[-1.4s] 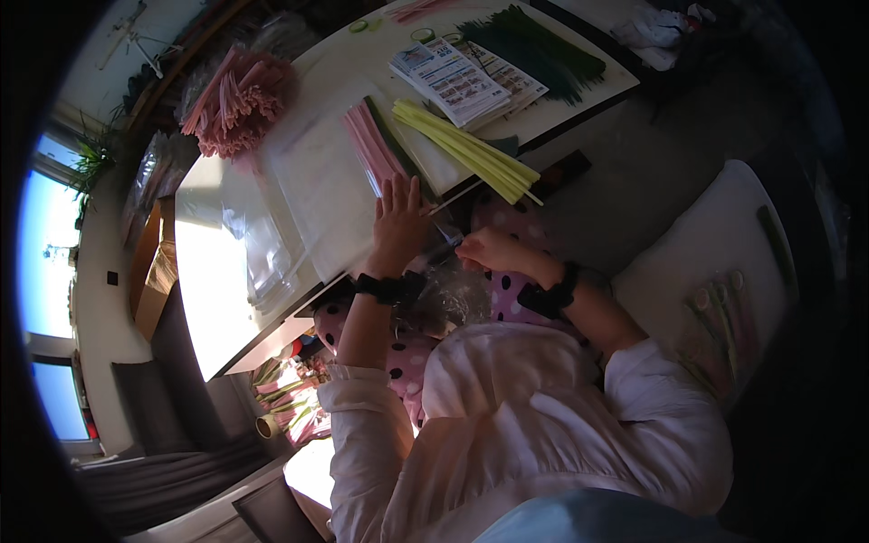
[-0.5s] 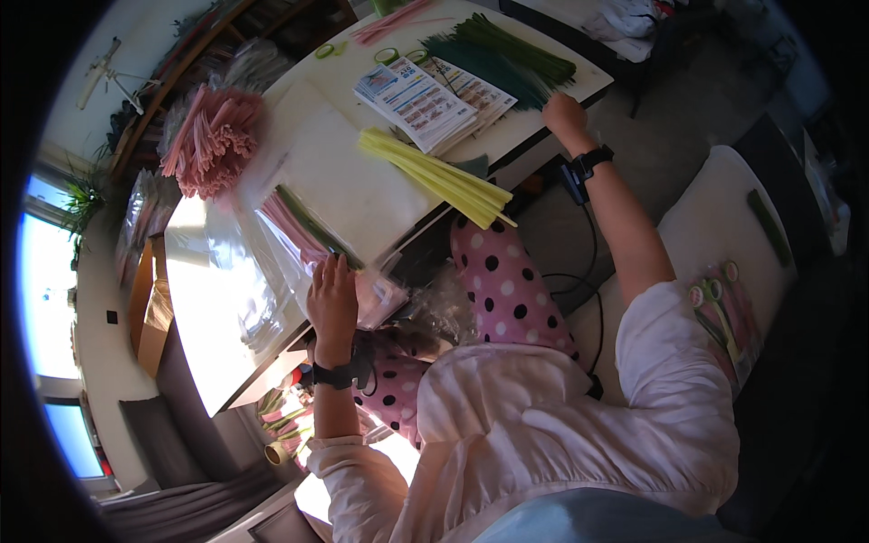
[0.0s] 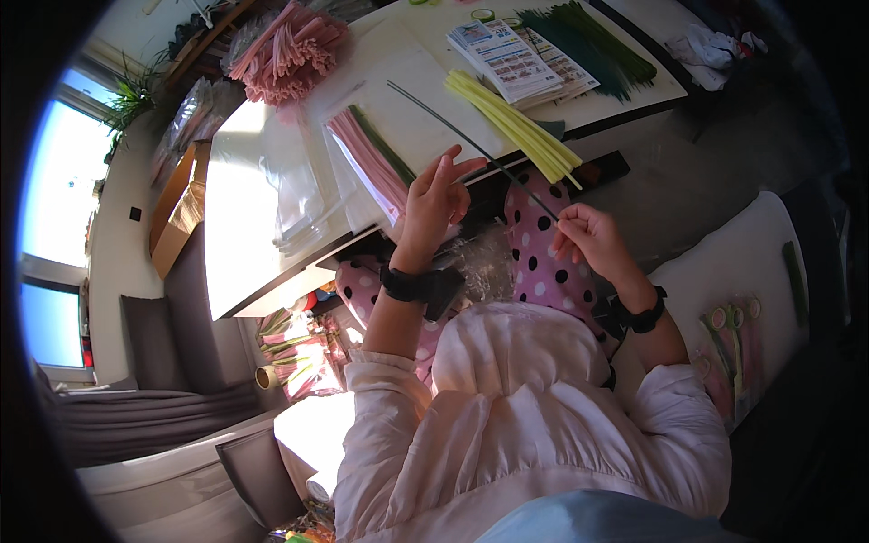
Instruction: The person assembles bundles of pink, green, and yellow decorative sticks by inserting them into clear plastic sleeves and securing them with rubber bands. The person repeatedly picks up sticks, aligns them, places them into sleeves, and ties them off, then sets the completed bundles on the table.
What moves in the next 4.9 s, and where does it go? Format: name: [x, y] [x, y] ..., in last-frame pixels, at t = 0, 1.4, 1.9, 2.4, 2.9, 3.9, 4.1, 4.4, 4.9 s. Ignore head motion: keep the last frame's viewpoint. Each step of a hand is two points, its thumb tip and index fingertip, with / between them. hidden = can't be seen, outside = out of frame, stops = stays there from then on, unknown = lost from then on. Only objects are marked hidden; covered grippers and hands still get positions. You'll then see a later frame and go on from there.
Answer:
clear sleeve filled with pink, green and yellow sticks: [376, 163] [381, 169] [372, 174] [369, 175] [368, 175] [366, 165] [349, 164] [333, 152] [316, 98]
thin dark green wire stems: [475, 147] [408, 172] hidden hidden hidden hidden hidden hidden hidden
left hand: [445, 160]/[462, 153] [424, 245]/[426, 253] [414, 252]/[419, 250] [418, 259]/[424, 251] [406, 237]/[414, 245] [383, 212]/[381, 207] [342, 189]/[339, 183] [277, 116]/[280, 111] [222, 41]/[230, 43]
right hand: [561, 223]/[558, 229] [454, 228]/[459, 238] [423, 247]/[427, 236] [419, 253]/[421, 243] [424, 231]/[428, 225] [520, 237]/[519, 234] [540, 264]/[543, 254] [531, 167]/[509, 119] outside

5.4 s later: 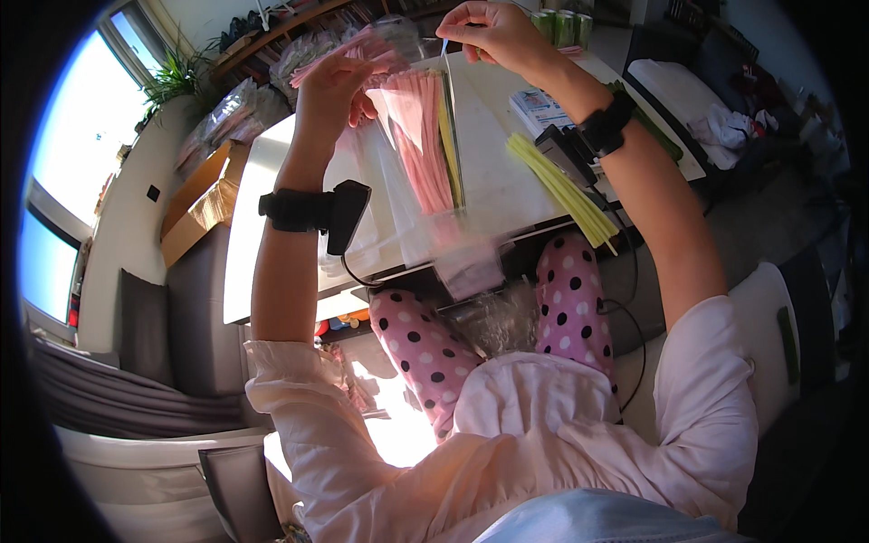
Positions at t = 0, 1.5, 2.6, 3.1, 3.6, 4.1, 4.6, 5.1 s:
clear sleeve filled with pink, green and yellow sticks: [424, 143] [473, 228] [462, 224] [446, 218] [327, 294] [259, 369] [295, 362] [295, 362]
left hand: [367, 61]/[368, 68] [473, 290]/[478, 294] [471, 269]/[473, 272] [446, 269]/[451, 278] [342, 295]/[346, 294] [259, 381]/[252, 387] [388, 273]/[380, 268] [443, 238]/[424, 231]
right hand: [429, 36]/[431, 32] [513, 274]/[506, 280] [503, 260]/[502, 275] [484, 263]/[479, 273] [441, 296]/[433, 260] [451, 274]/[450, 251] [487, 251]/[486, 229] [493, 234]/[490, 208]

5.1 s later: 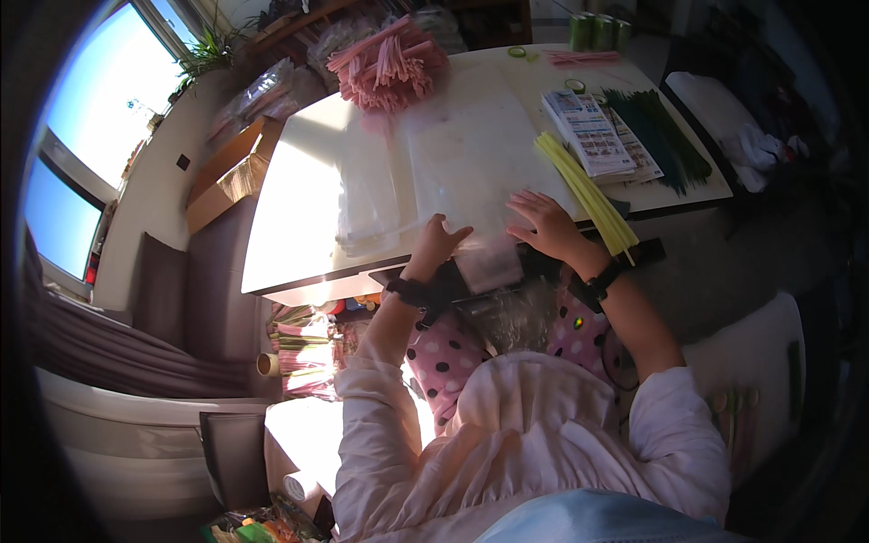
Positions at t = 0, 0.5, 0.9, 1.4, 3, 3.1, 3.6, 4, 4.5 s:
bundle of pink sticks: hidden hidden hidden [359, 55] [537, 252] [545, 253] [552, 245] [553, 244] [549, 195]
small bunch of green sticks: hidden hidden hidden hidden hidden hidden [674, 128] [665, 125] [597, 148]
left hand: [464, 230]/[446, 221] [328, 60]/[316, 46] [354, 45]/[351, 21] [369, 53]/[373, 33] [534, 221]/[547, 211] [541, 212]/[544, 213] [560, 223]/[561, 225] [561, 222]/[563, 226] [559, 169]/[561, 161]
right hand: [514, 230]/[512, 204] [498, 252]/[494, 227] [503, 256]/[497, 232] [501, 240]/[497, 232] [552, 318]/[542, 311] [590, 297]/[582, 286] [679, 155]/[682, 157] [681, 137]/[684, 139] [634, 211]/[630, 210]

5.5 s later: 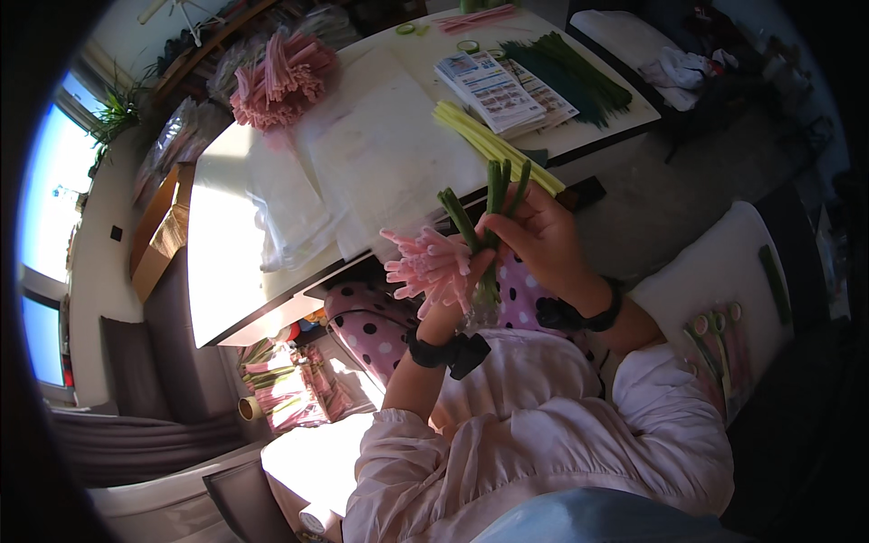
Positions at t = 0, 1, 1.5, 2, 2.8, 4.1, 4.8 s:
bundle of pink sticks: [445, 271] [444, 265] [457, 251] [446, 248] [406, 243] [438, 215] [422, 237]
small bunch of green sticks: [478, 247] [476, 246] [485, 245] [470, 238] [420, 238] [454, 205] [438, 227]
few loose green sticks: [505, 197] [499, 204] [504, 214] [482, 211] [510, 77] stops
small bunch of yellow sticks: hidden hidden hidden hidden [495, 151] [463, 199] [446, 223]
left hand: [490, 250]/[483, 227] [483, 241]/[480, 234] [498, 253]/[480, 242] [476, 237]/[473, 228] [416, 223]/[417, 218] [457, 191]/[457, 182] [432, 208]/[435, 203]
right hand: [488, 222]/[482, 211] [481, 223]/[473, 208] [476, 229]/[477, 220] [477, 224]/[471, 212] [479, 125]/[484, 119] [452, 183]/[455, 179] [475, 130]/[480, 129]

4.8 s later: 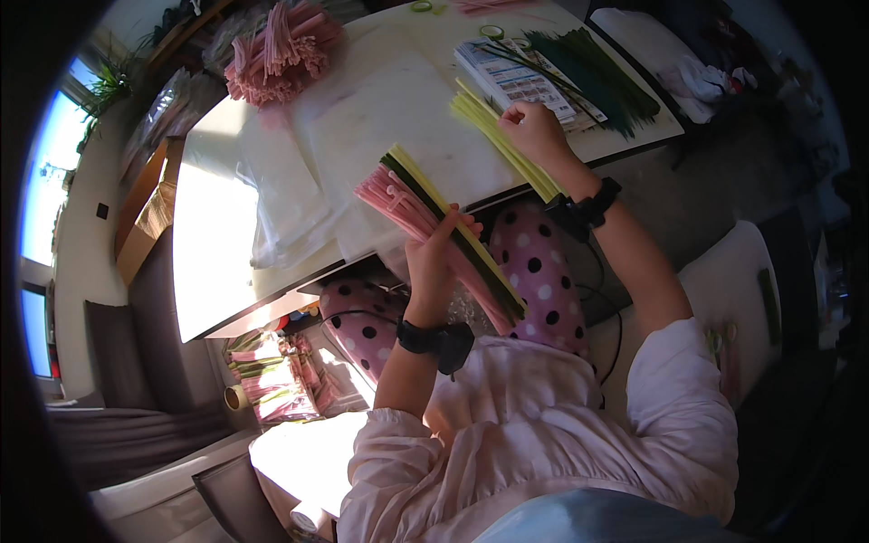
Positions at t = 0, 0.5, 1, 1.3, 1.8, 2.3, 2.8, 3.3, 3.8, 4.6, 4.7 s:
bundle of pink sticks: [437, 244] [438, 254] [419, 289] [406, 314] [382, 302] [418, 286] [439, 290] [433, 302] [423, 311] stops
small bunch of green sticks: [455, 233] [458, 248] [434, 277] [418, 307] [399, 298] [433, 288] [453, 303] [448, 310] [435, 312] [442, 311] [442, 312]
small bunch of yellow sticks: [459, 225] [467, 234] [435, 263] [418, 292] [408, 285] [440, 282] [464, 291] [455, 305] [441, 312] stops
clear plastic sleeve: hidden hidden hidden hidden [421, 228] [439, 203] [444, 205] [433, 204] [427, 212] [428, 207] [426, 203]
left hand: [452, 214]/[453, 206] [461, 232]/[465, 222] [426, 260]/[421, 245] [380, 267]/[376, 247] [374, 244]/[374, 236] [430, 233]/[432, 234] [462, 239]/[462, 240] [454, 232]/[460, 241] [444, 241]/[452, 248] [448, 233]/[462, 235] [449, 233]/[462, 236]
right hand: [500, 126]/[506, 125] [452, 213]/[455, 213] [439, 298]/[440, 284] [442, 361]/[443, 358] [440, 216]/[434, 190] [457, 206]/[453, 194] [450, 187]/[454, 187] [452, 204]/[449, 197] [445, 213]/[441, 207] [440, 210]/[431, 201] [439, 207]/[433, 195]

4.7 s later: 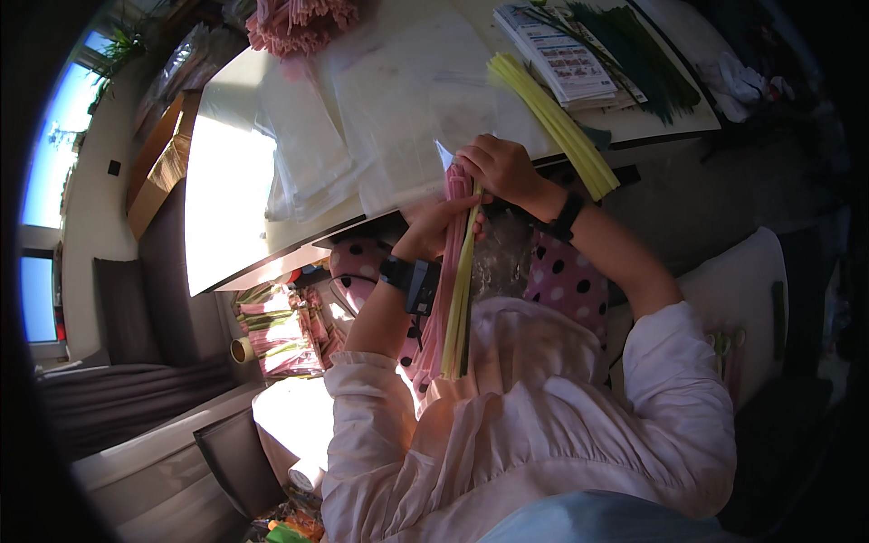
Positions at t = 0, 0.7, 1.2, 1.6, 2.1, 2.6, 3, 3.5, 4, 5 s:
bundle of pink sticks: [443, 269] [448, 259] [449, 264] [445, 251] [457, 248] [459, 254] [449, 256] [469, 246] [470, 230] [464, 186]
small bunch of green sticks: [463, 277] [462, 260] [463, 264] [456, 251] [473, 249] [473, 255] [461, 259] [486, 242] [486, 227] [481, 180]
small bunch of yellow sticks: [462, 271] [468, 264] [467, 270] [459, 254] [477, 249] [477, 258] [466, 259] [494, 243] [493, 225] [488, 179]
clear plastic sleeve: [456, 163] [464, 161] [457, 164] [463, 167] [473, 176] [471, 183] [458, 180] [463, 182] [462, 177] [461, 167]
left hand: [477, 196]/[490, 200] [473, 212]/[481, 208] [472, 243]/[481, 237] [466, 227]/[473, 229] [479, 221]/[487, 222] [483, 227]/[487, 229] [474, 235]/[476, 232] [484, 240]/[496, 238] [492, 270]/[497, 275] [491, 272]/[450, 215]
right hand: [469, 168]/[464, 155] [472, 181]/[462, 175] [466, 170]/[462, 167] [493, 180]/[508, 172] [490, 201]/[499, 216] [466, 172]/[458, 160] [465, 201]/[455, 194] [472, 199]/[470, 206] [489, 184]/[473, 197] [495, 214]/[489, 226]

